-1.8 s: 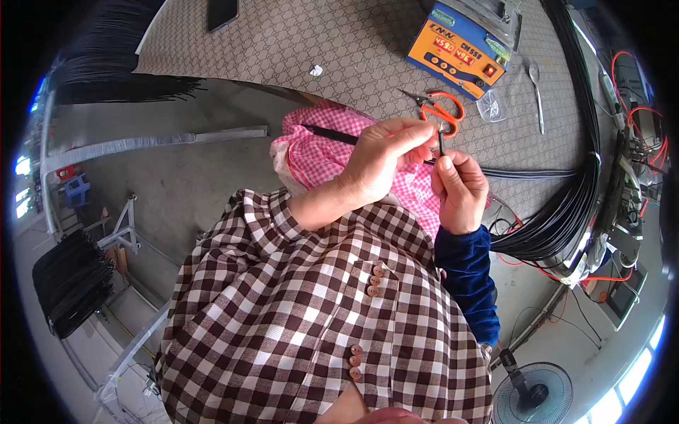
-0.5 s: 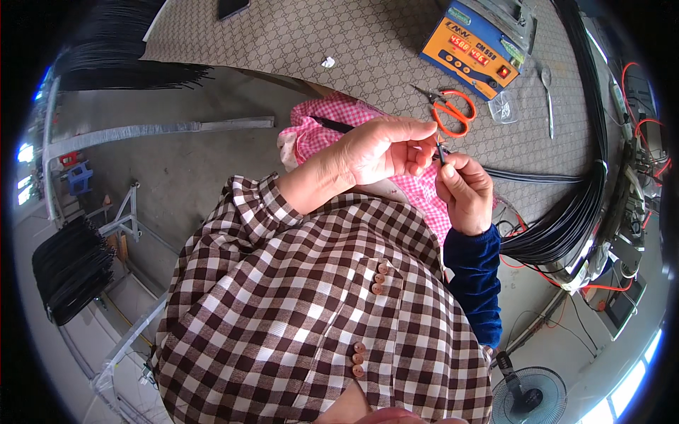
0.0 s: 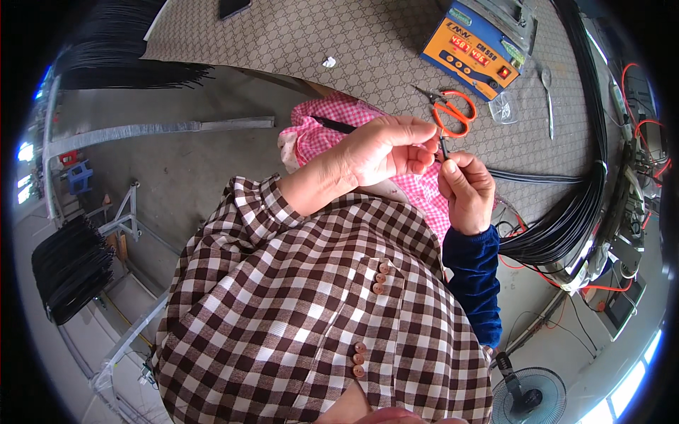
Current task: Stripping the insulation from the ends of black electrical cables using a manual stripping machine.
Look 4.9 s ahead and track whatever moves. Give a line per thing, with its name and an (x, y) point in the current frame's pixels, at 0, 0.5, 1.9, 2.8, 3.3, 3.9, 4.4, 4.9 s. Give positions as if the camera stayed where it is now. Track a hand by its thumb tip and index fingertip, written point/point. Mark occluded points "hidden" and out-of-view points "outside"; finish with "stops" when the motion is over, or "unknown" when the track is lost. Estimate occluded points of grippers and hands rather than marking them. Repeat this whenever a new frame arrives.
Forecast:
black electrical cable: (443, 151) (440, 151) (439, 148) (439, 137) (443, 138) (442, 139) (507, 128) (521, 123)
left hand: (426, 121)/(434, 138) (427, 119)/(426, 135) (424, 130)/(434, 133) (430, 118)/(438, 123) (426, 113)/(437, 128) (429, 111)/(435, 130) (424, 115)/(436, 126) (415, 116)/(424, 131)
right hand: (449, 163)/(445, 160) (447, 162)/(444, 158) (434, 160)/(448, 157) (441, 151)/(441, 149) (443, 151)/(445, 148) (443, 151)/(445, 147) (508, 141)/(511, 140) (524, 126)/(527, 129)

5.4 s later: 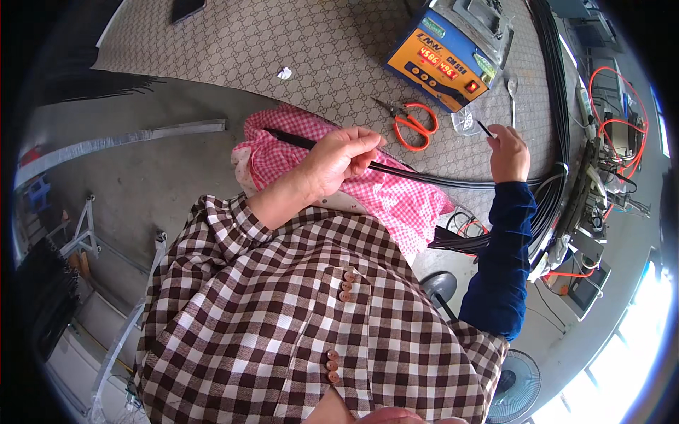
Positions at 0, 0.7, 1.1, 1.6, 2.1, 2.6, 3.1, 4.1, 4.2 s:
black electrical cable: (486, 130) (512, 127) (542, 87) (537, 93) (520, 100) (516, 105) (520, 100) (538, 52) (539, 53)
left hand: (375, 137)/(382, 143) (372, 141)/(378, 145) (382, 135)/(390, 142) (467, 78)/(476, 101) (494, 79)/(500, 105) (493, 83)/(494, 101) (489, 73)/(489, 94) (436, 121)/(437, 132) (436, 121)/(437, 132)
right hand: (492, 137)/(492, 131) (522, 137)/(520, 128) (551, 99)/(549, 87) (540, 102)/(540, 90) (526, 108)/(523, 97) (524, 113)/(520, 102) (528, 107)/(524, 97) (546, 50)/(541, 47) (546, 50)/(541, 47)

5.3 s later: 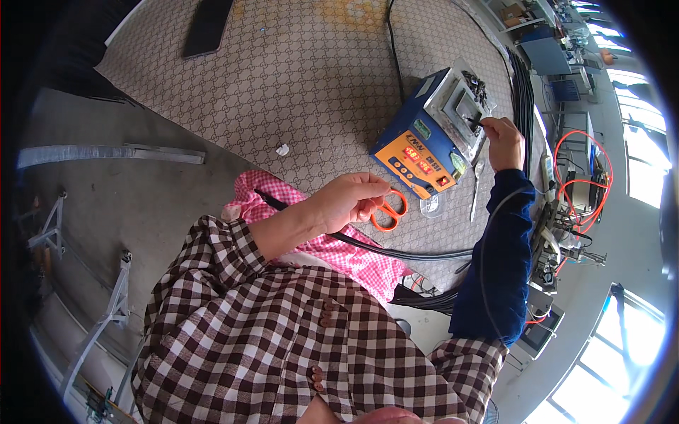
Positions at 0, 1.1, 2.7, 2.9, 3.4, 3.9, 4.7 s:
black electrical cable: (480, 124) (485, 123) (479, 126) (478, 124) (493, 121) (482, 122) (487, 125)
right hand: (487, 126)/(484, 121) (492, 132)/(491, 129) (491, 132)/(486, 129) (489, 131)/(486, 128) (501, 130)/(501, 126) (492, 127)/(489, 126) (496, 128)/(495, 128)

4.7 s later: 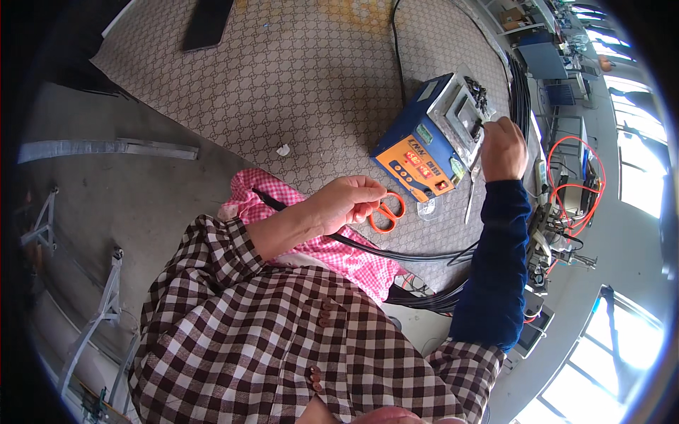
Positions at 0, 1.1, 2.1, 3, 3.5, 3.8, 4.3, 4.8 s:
black electrical cable: (481, 126) (432, 188) (421, 192) (386, 232) (344, 248) (337, 251) (336, 242) (326, 231)
orange-handled scissors: (384, 210) (384, 210) (384, 210) (384, 210) (384, 210) (384, 210) (368, 203) (375, 231)
left hand: (381, 190)/(382, 196) (418, 173)/(424, 187) (415, 172)/(415, 188) (375, 204)/(377, 226) (355, 226)/(361, 224) (350, 221)/(354, 221) (351, 210)/(354, 206) (340, 212)/(348, 203)
right hand: (490, 129)/(489, 129) (431, 197)/(435, 189) (422, 199)/(420, 186) (397, 237)/(392, 228) (372, 228)/(373, 221) (365, 223)/(366, 208) (363, 210)/(365, 194) (381, 237)/(361, 221)

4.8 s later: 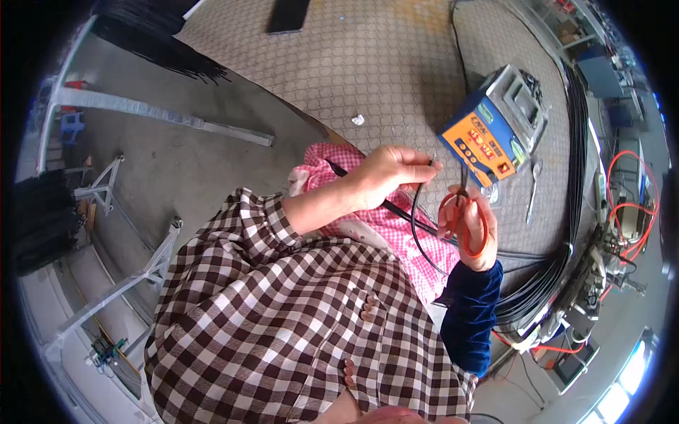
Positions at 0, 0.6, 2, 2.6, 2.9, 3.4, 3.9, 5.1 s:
black electrical cable: (417, 193) (415, 199) (417, 211) (435, 180) (436, 181) (442, 186) (449, 187) (539, 127)
orange-handled scissors: (464, 210) (444, 213) (454, 193) stops
left hand: (434, 171)/(442, 168) (433, 173)/(440, 170) (432, 181)/(438, 177) (429, 156)/(442, 174) (429, 158)/(443, 174) (434, 154)/(443, 173) (437, 158)/(448, 173) (421, 181)/(428, 194)
right hand: (474, 202)/(453, 188) (447, 207)/(431, 198) (428, 195)/(427, 188) (433, 194)/(432, 191) (435, 194)/(433, 190) (444, 196)/(437, 189) (451, 199)/(445, 194) (544, 130)/(542, 130)

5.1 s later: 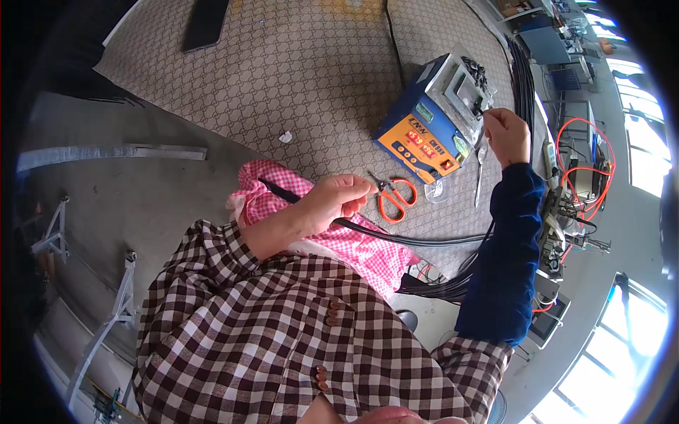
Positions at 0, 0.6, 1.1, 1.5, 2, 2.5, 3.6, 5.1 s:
black electrical cable: (483, 113) (489, 109) (486, 114) (488, 168) (475, 200) (446, 215) (360, 214) (358, 223)
orange-handled scissors: (390, 195) (390, 195) (390, 195) (390, 195) (390, 195) (390, 195) (387, 180) (393, 228)
left hand: (366, 183)/(375, 193) (369, 188)/(378, 198) (366, 189)/(375, 197) (371, 205)/(380, 208) (381, 216)/(388, 216) (415, 214)/(422, 213) (366, 188)/(374, 187) (372, 199)/(375, 200)
right hand: (487, 116)/(485, 116) (494, 110)/(493, 110) (491, 126)/(488, 119) (490, 179)/(492, 170) (477, 214)/(477, 208) (452, 227)/(448, 222) (384, 182)/(393, 162) (384, 228)/(380, 212)

